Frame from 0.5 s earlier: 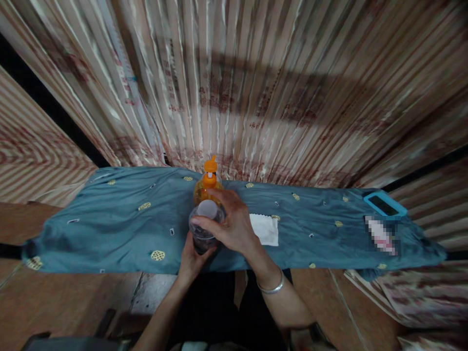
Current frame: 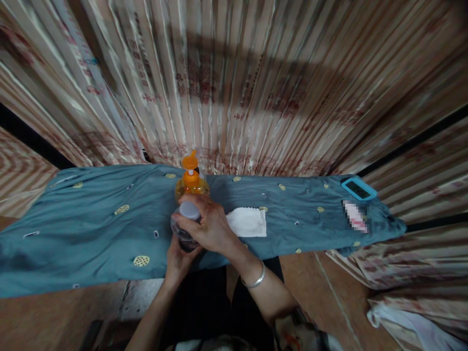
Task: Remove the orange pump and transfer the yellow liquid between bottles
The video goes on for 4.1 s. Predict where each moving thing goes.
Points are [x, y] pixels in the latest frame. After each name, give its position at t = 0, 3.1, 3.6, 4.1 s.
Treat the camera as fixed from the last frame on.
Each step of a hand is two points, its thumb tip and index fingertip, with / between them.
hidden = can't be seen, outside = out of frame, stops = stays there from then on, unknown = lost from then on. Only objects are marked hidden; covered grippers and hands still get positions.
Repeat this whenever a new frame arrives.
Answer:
left hand: [202, 242]/[186, 230] [188, 234]/[189, 236] [202, 242]/[193, 231] unknown

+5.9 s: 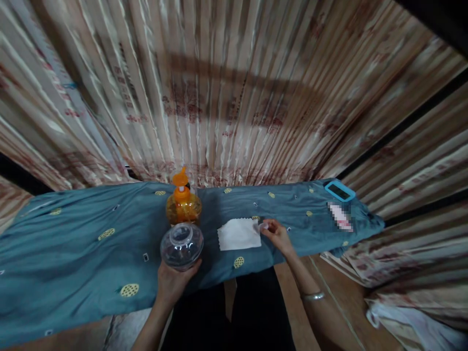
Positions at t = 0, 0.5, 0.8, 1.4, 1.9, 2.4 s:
clear plastic bottle: [186, 249] [185, 249] [185, 249] [185, 249] [184, 247] [186, 234]
white bottle cap: [263, 227] [271, 220] stops
yellow soap bottle: [184, 208] [184, 208] [184, 208] [190, 210] [250, 215] [252, 222]
orange pump with tube: [181, 182] [181, 182] [181, 182] [194, 190] [274, 191] [271, 199]
right hand: [260, 228]/[262, 223] [260, 219]/[268, 210] [191, 213]/[200, 187] [182, 221]/[191, 198] [257, 214]/[263, 197] [258, 220]/[264, 205]

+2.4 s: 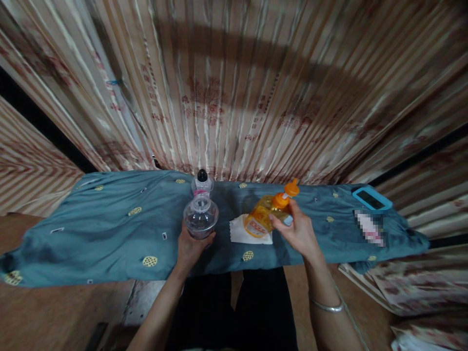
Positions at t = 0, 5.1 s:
orange pump with tube: [287, 194] [325, 162]
left hand: [213, 232]/[195, 217] [266, 226]/[255, 205]
right hand: [271, 214]/[279, 201] [303, 179]/[306, 175]

